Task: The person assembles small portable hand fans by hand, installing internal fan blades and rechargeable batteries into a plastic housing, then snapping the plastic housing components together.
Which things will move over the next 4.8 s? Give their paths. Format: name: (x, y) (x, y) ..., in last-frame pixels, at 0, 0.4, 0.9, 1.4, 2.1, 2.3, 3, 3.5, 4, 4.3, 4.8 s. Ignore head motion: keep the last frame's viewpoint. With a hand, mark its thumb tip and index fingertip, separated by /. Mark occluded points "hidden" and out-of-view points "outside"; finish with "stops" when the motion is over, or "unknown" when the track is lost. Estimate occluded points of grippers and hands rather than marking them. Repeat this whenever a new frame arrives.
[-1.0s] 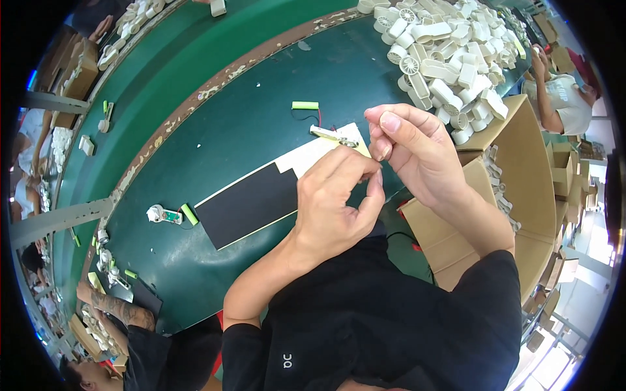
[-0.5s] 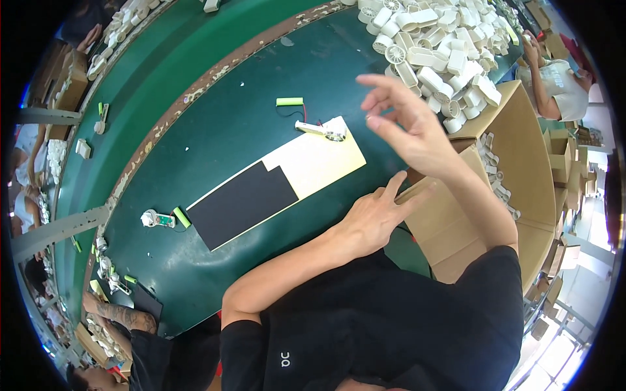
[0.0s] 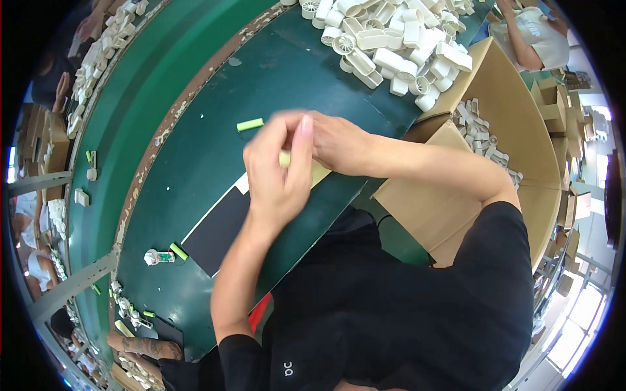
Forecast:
fan motor assembly with wired green battery: (301, 157) (321, 162) (317, 143) (270, 163) (220, 204) (217, 199) (217, 212) (224, 217) (234, 195) (236, 203) (256, 204)
white plastic fan housing: hidden (335, 42) (227, 130) (221, 213) (228, 212) (229, 212) (227, 207) (224, 210) (223, 209) (228, 213) (242, 211)
left hand: (311, 121)/(311, 116) (345, 46)/(341, 47) (207, 113)/(229, 111) (200, 207)/(225, 192) (198, 224)/(235, 187) (201, 223)/(236, 186) (242, 229)/(201, 190) (237, 228)/(195, 193) (232, 226)/(204, 190) (229, 245)/(214, 187) (248, 247)/(221, 187)
right hand: (313, 152)/(298, 141) (337, 167)/(322, 153) (337, 151)/(328, 136) (307, 139)/(275, 135) (256, 170)/(213, 178) (253, 162)/(210, 170) (251, 175)/(210, 184) (260, 179)/(218, 189) (257, 198)/(242, 177) (254, 201)/(225, 186) (252, 219)/(241, 216)

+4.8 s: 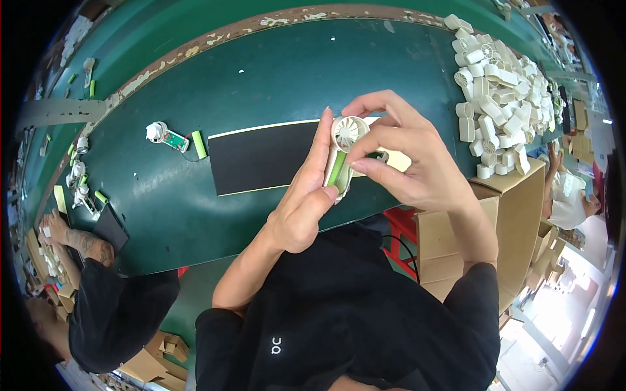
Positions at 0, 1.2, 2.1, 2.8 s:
fan motor assembly with wired green battery: (377, 156) (314, 130) (314, 133) hidden
white plastic fan housing: (344, 152) (282, 127) (284, 129) (317, 132)
small black foam pad: hidden hidden (347, 139) (326, 167)
left hand: (336, 191)/(323, 113) (285, 145)/(262, 103) (290, 148)/(266, 106) (309, 168)/(289, 108)
right hand: (361, 167)/(358, 157) (354, 145)/(352, 126) (353, 148)/(358, 144) (347, 160)/(351, 157)

